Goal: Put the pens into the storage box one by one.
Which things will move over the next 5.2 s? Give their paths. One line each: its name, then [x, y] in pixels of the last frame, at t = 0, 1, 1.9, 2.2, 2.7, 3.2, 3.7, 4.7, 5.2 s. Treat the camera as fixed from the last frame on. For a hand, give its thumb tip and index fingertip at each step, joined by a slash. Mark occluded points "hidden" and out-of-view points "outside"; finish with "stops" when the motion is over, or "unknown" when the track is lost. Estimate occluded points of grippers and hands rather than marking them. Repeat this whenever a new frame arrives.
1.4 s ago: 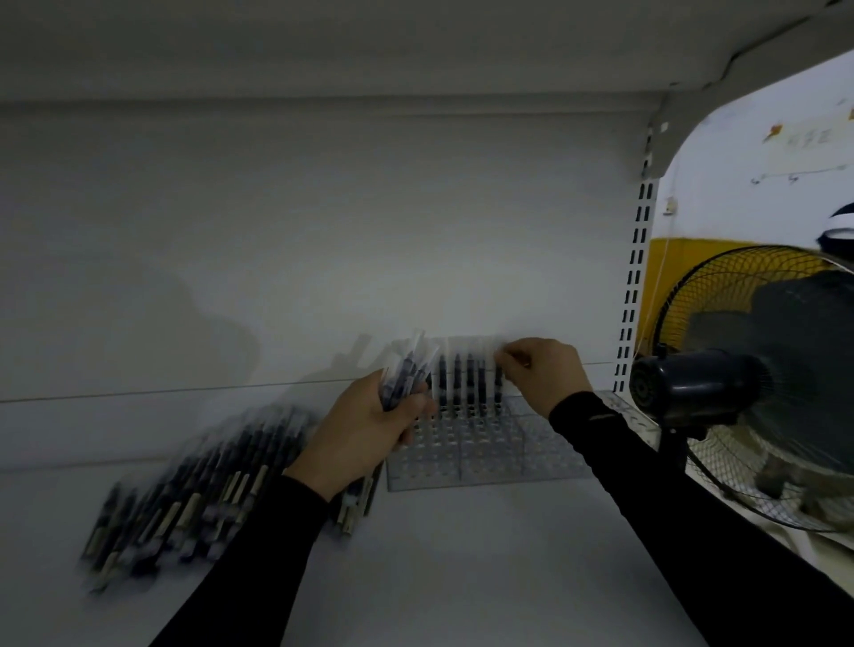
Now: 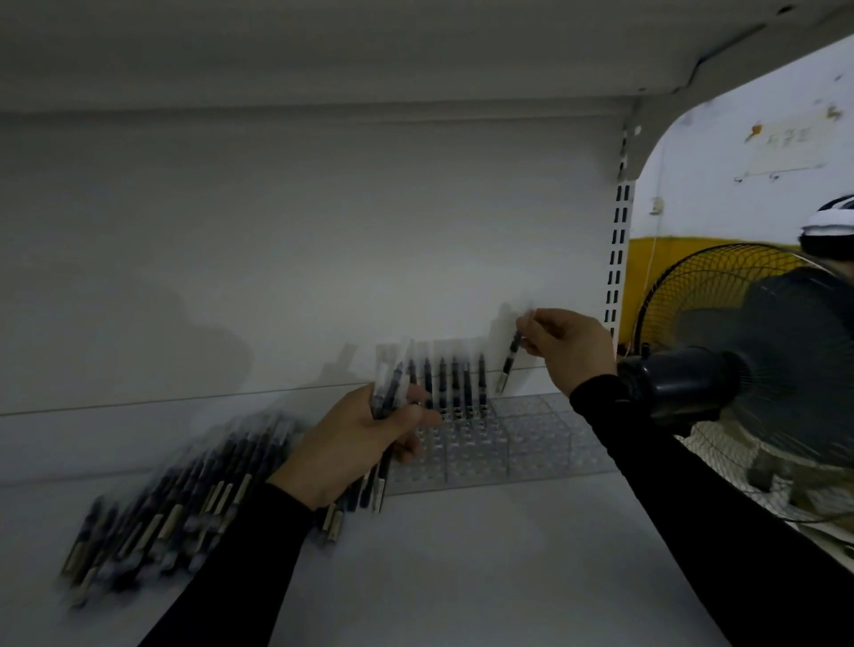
bunch of black pens: [384, 420] [409, 414] [420, 408] [419, 414] [416, 414] [423, 416] stops
black pen with clear cap: [511, 356] hidden [498, 380] stops
black pen with clear cap: hidden hidden [481, 385] [531, 352] [509, 377] stops
black pen with clear cap: hidden hidden hidden hidden hidden hidden [451, 408] [524, 376] [526, 379]
left hand: [415, 402]/[426, 395] [451, 409]/[448, 409] [453, 381]/[448, 414] [449, 389]/[457, 414] [448, 387]/[448, 414] [454, 394]/[462, 410] [465, 393]/[482, 402] [451, 403]/[460, 415] [453, 402]/[465, 409]
right hand: [522, 317]/[519, 325] [451, 370]/[447, 381] [528, 329]/[523, 335] [566, 299]/[559, 305] [515, 333]/[515, 336] [515, 338]/[514, 352] [474, 380]/[468, 391] [530, 332]/[528, 341] [526, 330]/[524, 352]

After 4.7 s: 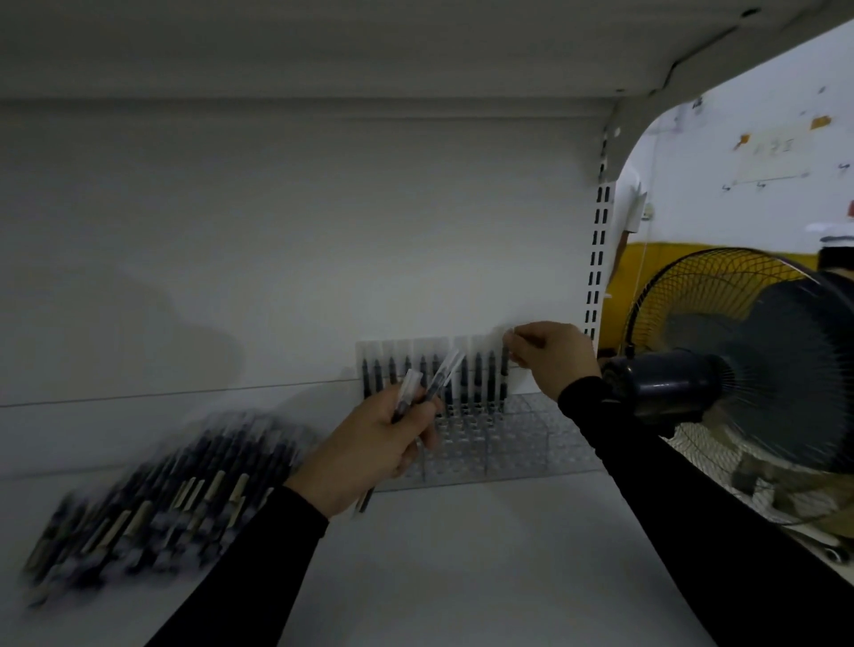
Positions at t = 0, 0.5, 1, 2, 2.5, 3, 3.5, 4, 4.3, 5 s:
black pen with clear cap: hidden hidden [464, 364] [520, 371] stops
black pen with clear cap: hidden hidden [393, 431] [420, 422] [421, 423] [449, 431] [549, 367] [543, 352] [534, 365] [527, 373]
left hand: [428, 400]/[437, 412] [430, 399]/[442, 407] [427, 386]/[440, 387] [439, 420]/[439, 411] [439, 422]/[439, 412] [470, 430]/[470, 423] [506, 449]/[463, 404] [495, 470]/[452, 403] [487, 471]/[452, 404] [468, 446]/[433, 418]
right hand: [510, 331]/[509, 341] [505, 329]/[504, 351] [500, 321]/[488, 332] [525, 337]/[524, 341] [520, 349]/[520, 363] [482, 375]/[475, 377] [576, 321]/[567, 324] [558, 311]/[550, 319] [539, 329]/[539, 343] [536, 364]/[539, 358]

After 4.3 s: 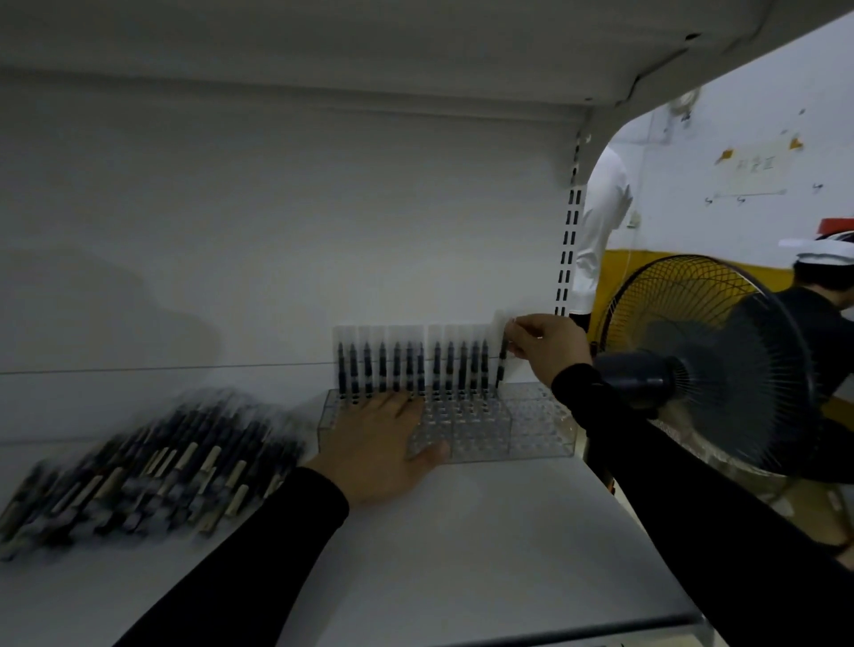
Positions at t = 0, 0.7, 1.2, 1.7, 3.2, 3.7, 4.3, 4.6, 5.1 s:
bunch of black pens: hidden hidden hidden hidden [141, 395] [307, 381] [400, 362] [399, 366] [408, 370]
black pen with clear cap: hidden hidden hidden hidden hidden [344, 376] [524, 334] [513, 355] [511, 363]
left hand: [448, 449]/[423, 389] [433, 427]/[404, 402] [149, 438]/[124, 411] [188, 439]/[139, 430] [173, 394]/[166, 371] [335, 383]/[338, 353] [423, 364]/[419, 357] [418, 373]/[415, 361] [431, 385]/[423, 363]
right hand: [509, 322]/[509, 335] [503, 354]/[507, 349] [251, 443]/[279, 397] [180, 461]/[213, 414] [212, 395]/[227, 384] [364, 334]/[354, 348] [532, 307]/[533, 308] [517, 332]/[518, 331] [519, 348]/[524, 348]

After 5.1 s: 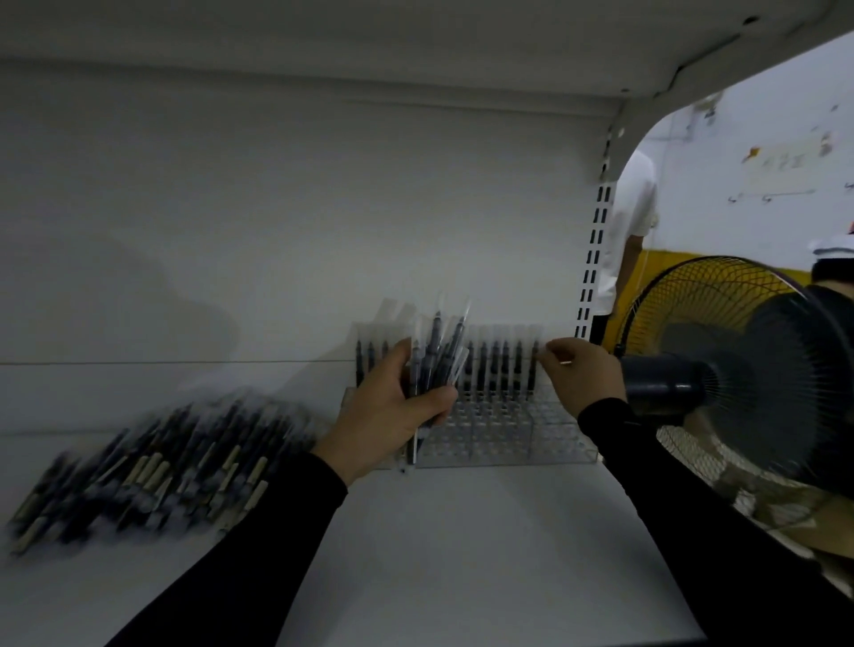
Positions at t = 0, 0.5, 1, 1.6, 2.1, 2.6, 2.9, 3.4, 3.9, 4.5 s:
black pen with clear cap: hidden [467, 368] [530, 337] [555, 346] [548, 364] stops
black pen with clear cap: hidden hidden hidden hidden hidden hidden [452, 399] [539, 351] [564, 353] [556, 365]
left hand: [453, 386]/[445, 364] [470, 395]/[460, 345] [450, 380]/[437, 371] [451, 384]/[446, 378] [454, 386]/[448, 378] [457, 387]/[453, 378] [463, 389]/[454, 357] [453, 389]/[453, 375] [451, 388]/[451, 375] [450, 390]/[446, 380]
right hand: [541, 349]/[545, 350] [460, 356]/[467, 376] [550, 321]/[542, 324] [561, 327]/[560, 329] [550, 355]/[553, 355] [523, 351]/[524, 363] [462, 373]/[467, 399] [576, 308]/[563, 311] [576, 312]/[572, 319] [575, 338]/[574, 350]

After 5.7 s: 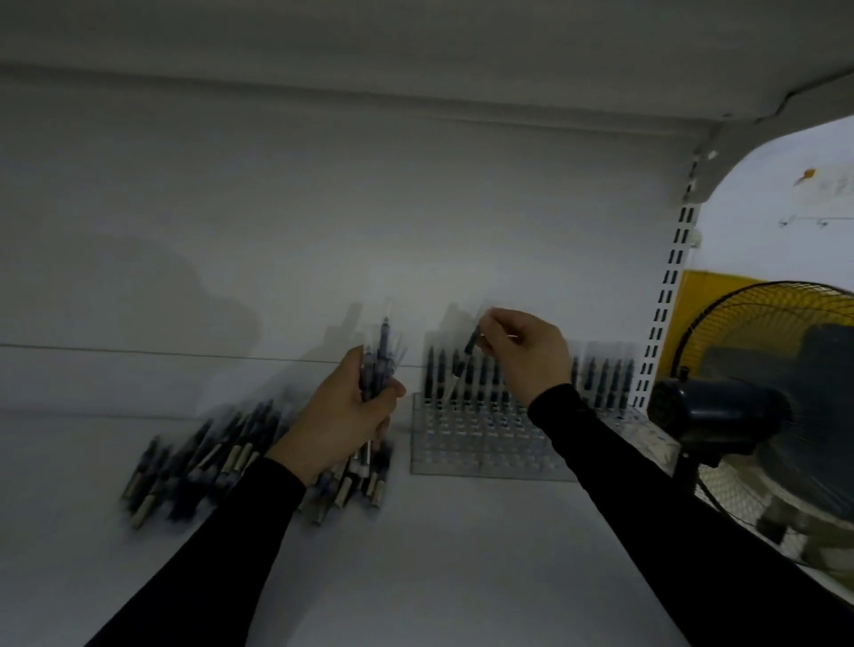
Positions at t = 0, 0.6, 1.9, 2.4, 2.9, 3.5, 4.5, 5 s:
bunch of black pens: [375, 379] [382, 378] [393, 389] [386, 383] [389, 384] [400, 389] stops
black pen with clear cap: [466, 354] [431, 377] hidden [430, 381] stops
black pen with clear cap: hidden hidden [418, 391] [459, 356] [442, 379] hidden [444, 381] [444, 381]
black pen with clear cap: hidden hidden hidden hidden hidden [420, 387] [462, 369] [458, 382]
left hand: [392, 383]/[389, 376] [396, 387]/[394, 373] [414, 391]/[414, 384] [403, 383]/[400, 382] [404, 384]/[401, 381] [423, 389]/[427, 377] [410, 396]/[415, 391] [410, 398]/[413, 396]
right hand: [485, 319]/[480, 318] [436, 338]/[438, 338] [449, 358]/[441, 373] [478, 314]/[475, 316] [449, 343]/[452, 363] [434, 370]/[433, 396] [470, 335]/[469, 334] [465, 355]/[467, 368]

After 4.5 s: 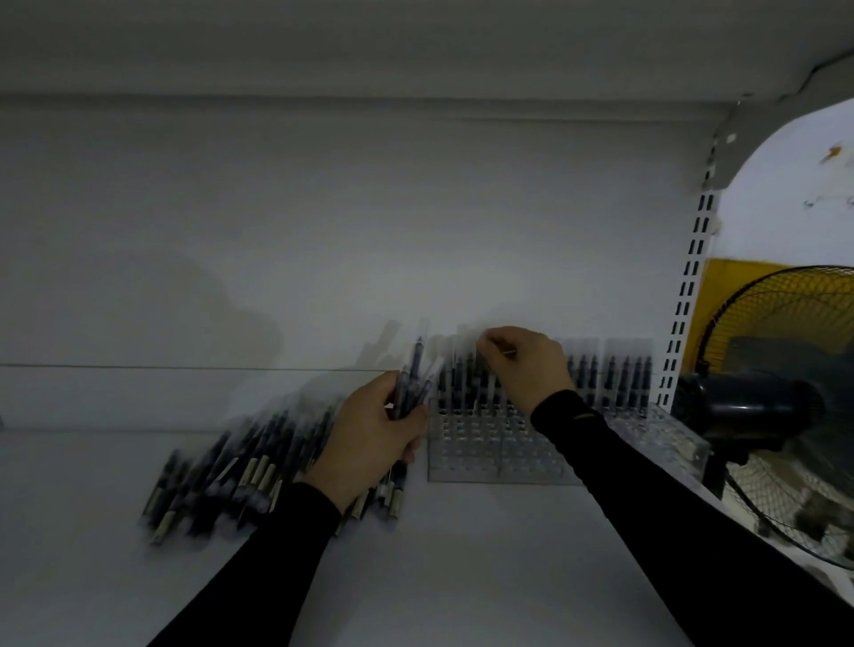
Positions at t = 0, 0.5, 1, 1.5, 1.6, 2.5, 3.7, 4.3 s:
black pen with clear cap: hidden hidden [436, 399] [503, 362] [507, 363] [488, 385] stops
black pen with clear cap: hidden hidden hidden hidden hidden hidden [515, 355] [504, 384]
left hand: [424, 403]/[429, 398] [424, 405]/[427, 403] [439, 410]/[446, 403] [426, 402]/[434, 400] [428, 401]/[434, 401] [431, 400]/[437, 398] [430, 394]/[440, 411] [433, 398]/[437, 413]
right hand: [483, 338]/[483, 336] [479, 359]/[482, 372] [448, 377]/[455, 408] [541, 316]/[529, 324] [535, 315]/[523, 322] [492, 357]/[494, 363] [532, 314]/[528, 313] [507, 354]/[508, 358]

